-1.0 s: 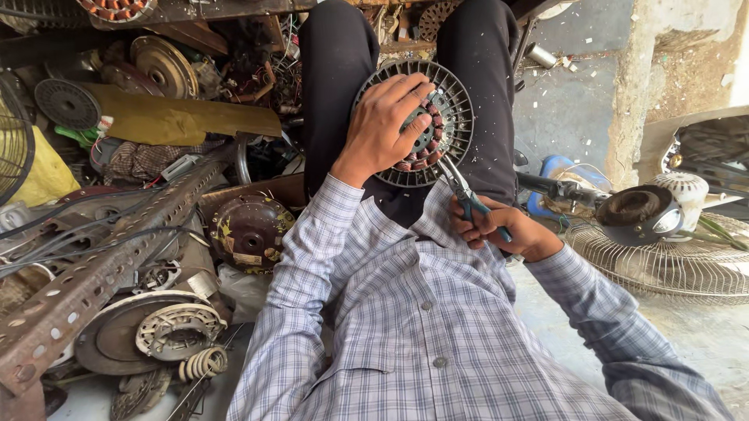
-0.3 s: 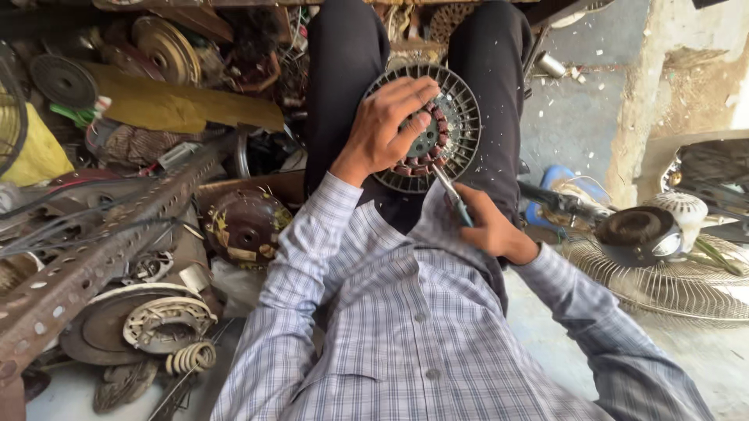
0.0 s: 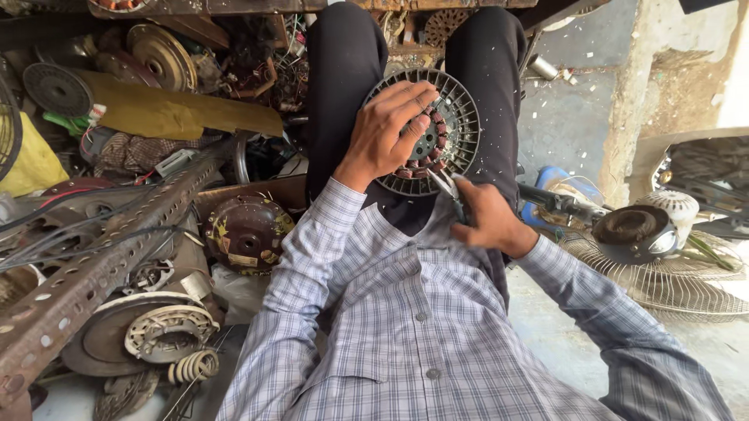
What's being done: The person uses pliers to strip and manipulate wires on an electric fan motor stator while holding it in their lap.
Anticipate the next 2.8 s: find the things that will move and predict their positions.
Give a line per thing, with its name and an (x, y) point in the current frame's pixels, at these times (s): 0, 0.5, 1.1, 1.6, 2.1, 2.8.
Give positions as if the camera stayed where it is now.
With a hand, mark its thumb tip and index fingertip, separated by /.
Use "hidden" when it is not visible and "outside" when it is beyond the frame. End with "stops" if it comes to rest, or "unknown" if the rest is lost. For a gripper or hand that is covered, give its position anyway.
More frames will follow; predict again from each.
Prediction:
blue-handled pliers: (453, 196) (451, 176) (450, 184) (450, 184) (519, 87) (482, 41)
fan motor stator in round vented housing: (423, 131) (422, 132) (418, 137) (418, 138) (416, 143) (418, 147)
left hand: (429, 116)/(434, 94) (430, 112)/(431, 89) (426, 184)/(433, 98) (421, 181)/(432, 107) (425, 181)/(431, 105) (443, 174)/(424, 91)
right hand: (459, 226)/(454, 193) (462, 216)/(452, 192) (462, 230)/(447, 200) (465, 228)/(440, 198) (518, 136)/(530, 110) (506, 74)/(471, 58)

